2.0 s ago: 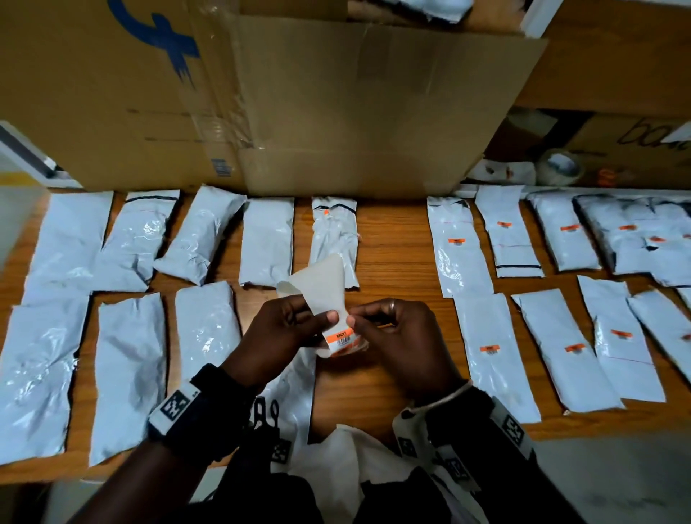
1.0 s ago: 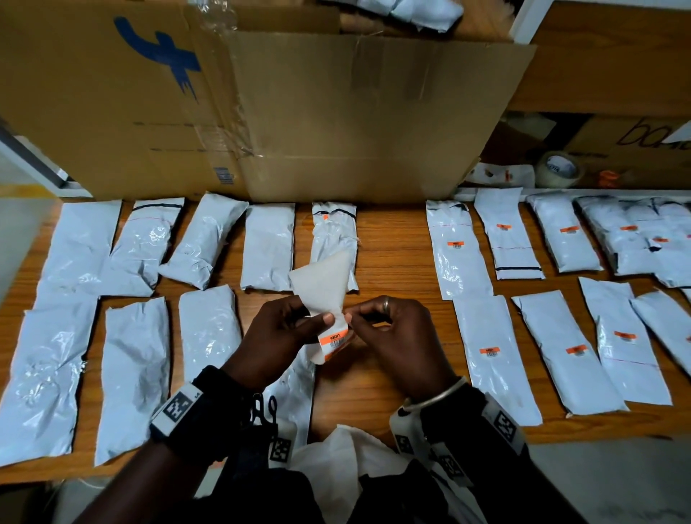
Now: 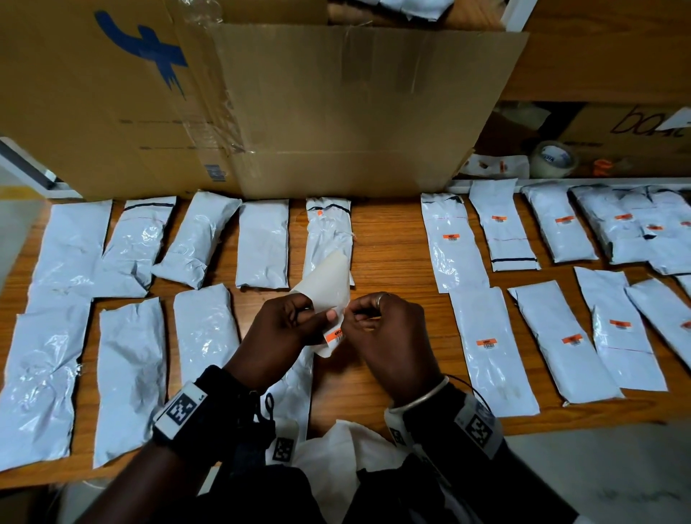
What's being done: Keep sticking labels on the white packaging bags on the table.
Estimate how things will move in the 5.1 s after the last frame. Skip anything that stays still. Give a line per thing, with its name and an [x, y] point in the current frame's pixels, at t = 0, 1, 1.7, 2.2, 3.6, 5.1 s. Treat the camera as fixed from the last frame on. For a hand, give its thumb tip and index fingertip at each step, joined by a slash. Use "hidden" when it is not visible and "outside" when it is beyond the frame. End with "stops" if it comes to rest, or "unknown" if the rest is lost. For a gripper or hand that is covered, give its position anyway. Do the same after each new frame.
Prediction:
label backing sheet: [327, 298] [329, 299] [304, 315] [248, 331] stops
orange barcode sticker: [334, 336] [335, 335] [379, 290] [343, 284] [324, 224] [343, 233]
left hand: [335, 313]/[329, 328] [343, 311]/[316, 332] [296, 302]/[291, 318] [350, 310]/[335, 292] [323, 226]/[319, 234] [328, 244]/[321, 245]
right hand: [347, 314]/[347, 310] [351, 311]/[353, 310] [384, 290]/[384, 293] [352, 282]/[357, 288] [328, 227]/[334, 231] [353, 251]/[358, 238]

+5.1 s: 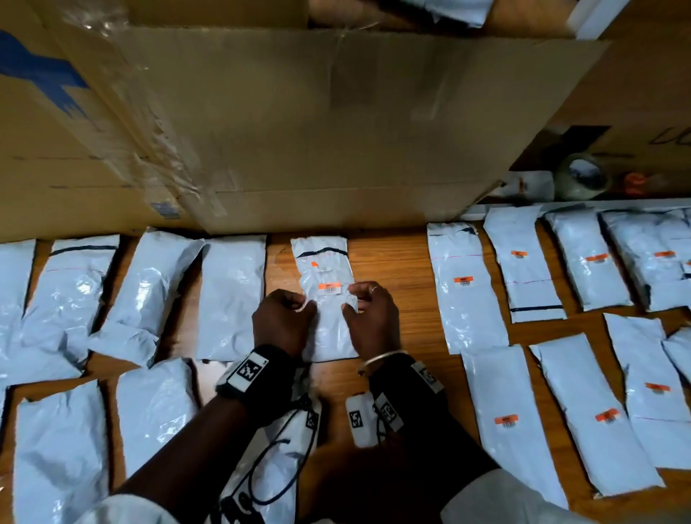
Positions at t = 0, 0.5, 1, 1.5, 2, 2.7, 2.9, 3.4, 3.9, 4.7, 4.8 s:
label backing sheet: [213, 420] [213, 420] [213, 420] [225, 425] [254, 425] [318, 466] [290, 444] [214, 491] [240, 421] [214, 456] [214, 457]
crumpled white bag with black stripe: [327, 297] [388, 286] [388, 295] stops
orange barcode sticker: [330, 287] [393, 276] [388, 283] stops
left hand: [312, 300]/[304, 301] [367, 299]/[365, 289] [192, 409]/[190, 411] [213, 483]/[201, 501] outside/[176, 434] outside outside [186, 456]/[183, 480] [207, 468]/[194, 462] outside outside
right hand: [344, 306]/[350, 290] [412, 291]/[415, 280] [341, 385]/[340, 379] [229, 464]/[254, 416] [266, 458]/[258, 443] [323, 418]/[321, 405] [313, 428]/[331, 387] [286, 440]/[289, 439] [228, 402]/[244, 413] outside outside

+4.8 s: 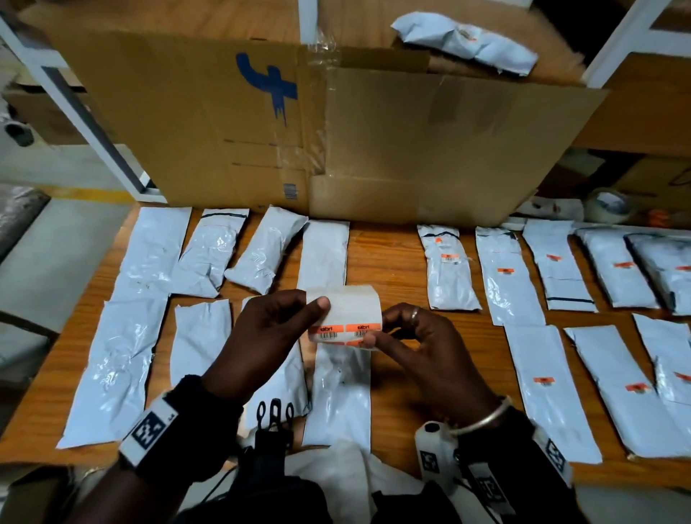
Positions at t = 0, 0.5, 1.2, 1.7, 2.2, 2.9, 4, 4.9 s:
label backing sheet: [344, 314] [335, 310] [341, 306] [342, 317] [341, 313] [337, 309] [429, 345] [395, 332]
orange barcode sticker: hidden hidden [338, 321] [340, 324] [347, 323] [350, 325] [481, 345] [340, 329]
left hand: [323, 301]/[325, 322] [324, 309]/[326, 290] [346, 330]/[345, 294] [344, 328]/[344, 302] [340, 325]/[339, 301] [349, 329]/[336, 353] [433, 354]/[405, 312] [331, 337]/[330, 337]
right hand: [369, 337]/[374, 331] [361, 326]/[363, 316] [370, 319]/[363, 311] [366, 317]/[361, 314] [364, 321]/[363, 312] [360, 325]/[359, 322] [486, 350]/[490, 347] [344, 327]/[352, 328]

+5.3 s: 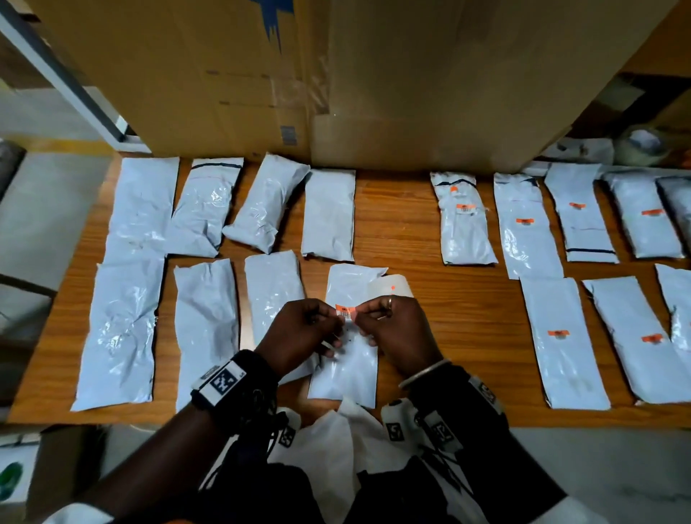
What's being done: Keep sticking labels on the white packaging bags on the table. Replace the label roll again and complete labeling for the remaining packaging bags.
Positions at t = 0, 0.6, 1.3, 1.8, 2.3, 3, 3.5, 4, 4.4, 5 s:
white packaging bag: [349, 337] [349, 337] [349, 337] [349, 337] [349, 337] [355, 337] [413, 311] [496, 330] [494, 336] [480, 330]
orange barcode sticker: [345, 313] [344, 339] [348, 328] [351, 330] [351, 334] [353, 338] [402, 316] [483, 324] [480, 332] [480, 331]
left hand: [339, 321]/[337, 325] [336, 343]/[331, 348] [342, 326]/[340, 336] [343, 326]/[337, 332] [338, 333]/[333, 334] [342, 331]/[322, 341] [390, 308]/[362, 318] [473, 335]/[458, 321] [467, 332]/[453, 317] [405, 316]/[398, 329]
right hand: [354, 314]/[357, 317] [356, 339]/[357, 345] [352, 326]/[358, 331] [355, 328]/[362, 333] [357, 331]/[382, 332] [363, 340]/[385, 331] [427, 325]/[440, 311] [507, 329]/[511, 318] [502, 339]/[508, 327] [474, 313]/[479, 303]

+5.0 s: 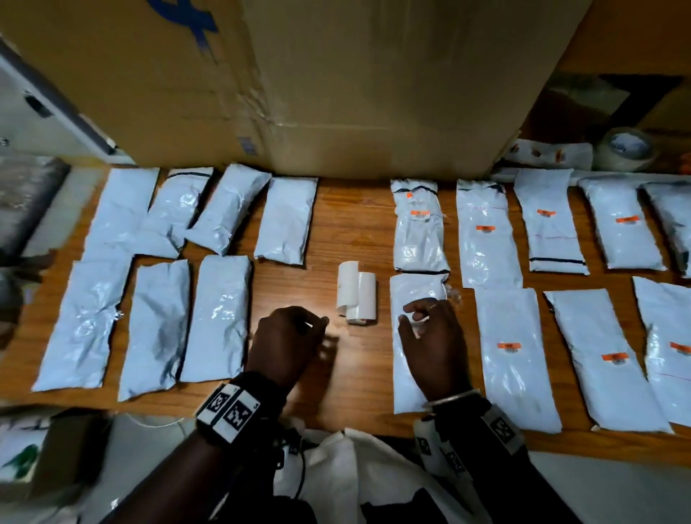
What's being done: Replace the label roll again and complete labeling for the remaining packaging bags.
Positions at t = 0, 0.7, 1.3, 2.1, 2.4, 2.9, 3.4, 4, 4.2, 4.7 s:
label backing sheet: [356, 293] [319, 293] [298, 307] [252, 307] [270, 296] [262, 290] [262, 284] stops
glossy white packaging bag: [218, 318] [245, 321] [211, 340] stops
left hand: [328, 318]/[320, 331] [239, 319]/[231, 293] [257, 318]/[245, 314] [243, 285]/[243, 286] [234, 294]/[233, 276] [231, 289]/[233, 279] [233, 283]/[238, 276] [233, 290]/[230, 284] [231, 289]/[230, 286] [224, 266]/[226, 269]
right hand: [403, 318]/[406, 309] [312, 295]/[318, 293] [339, 277]/[337, 271] [254, 307]/[277, 284] [274, 293]/[292, 266] [252, 290]/[273, 262] [251, 286]/[272, 262] [237, 288]/[262, 261] [238, 289]/[261, 262] [254, 281]/[273, 257]

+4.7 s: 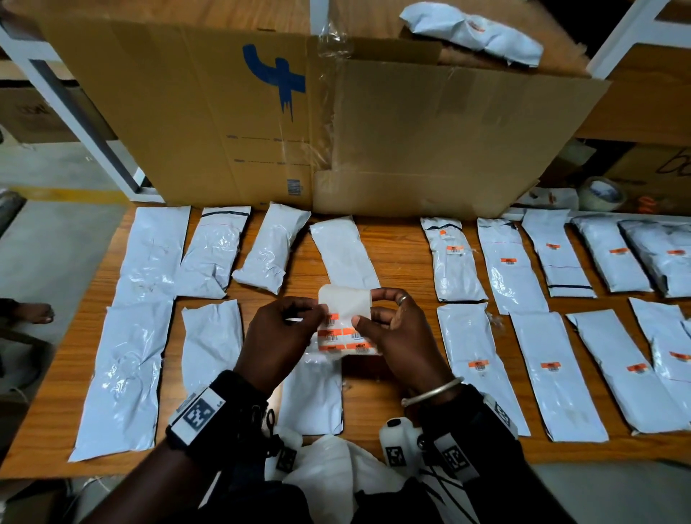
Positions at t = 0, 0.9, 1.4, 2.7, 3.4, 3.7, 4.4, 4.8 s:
label backing sheet: [345, 320] [331, 323] [329, 312] [343, 317] [345, 316] [344, 310] [338, 303] [338, 310]
orange barcode sticker: [337, 335] [332, 337] [334, 329] [347, 344] [347, 340] [344, 340] [341, 328] [341, 334]
left hand: [322, 306]/[323, 309] [323, 322]/[318, 336] [327, 310]/[313, 337] [352, 324]/[315, 343] [342, 322]/[330, 340] [343, 321]/[327, 340] [339, 310]/[341, 323] [339, 315]/[328, 330]
right hand: [354, 319]/[369, 295] [342, 333]/[341, 318] [339, 344]/[341, 318] [350, 349]/[356, 337] [351, 348]/[354, 330] [352, 348]/[357, 336] [354, 322]/[351, 313] [354, 330]/[355, 328]

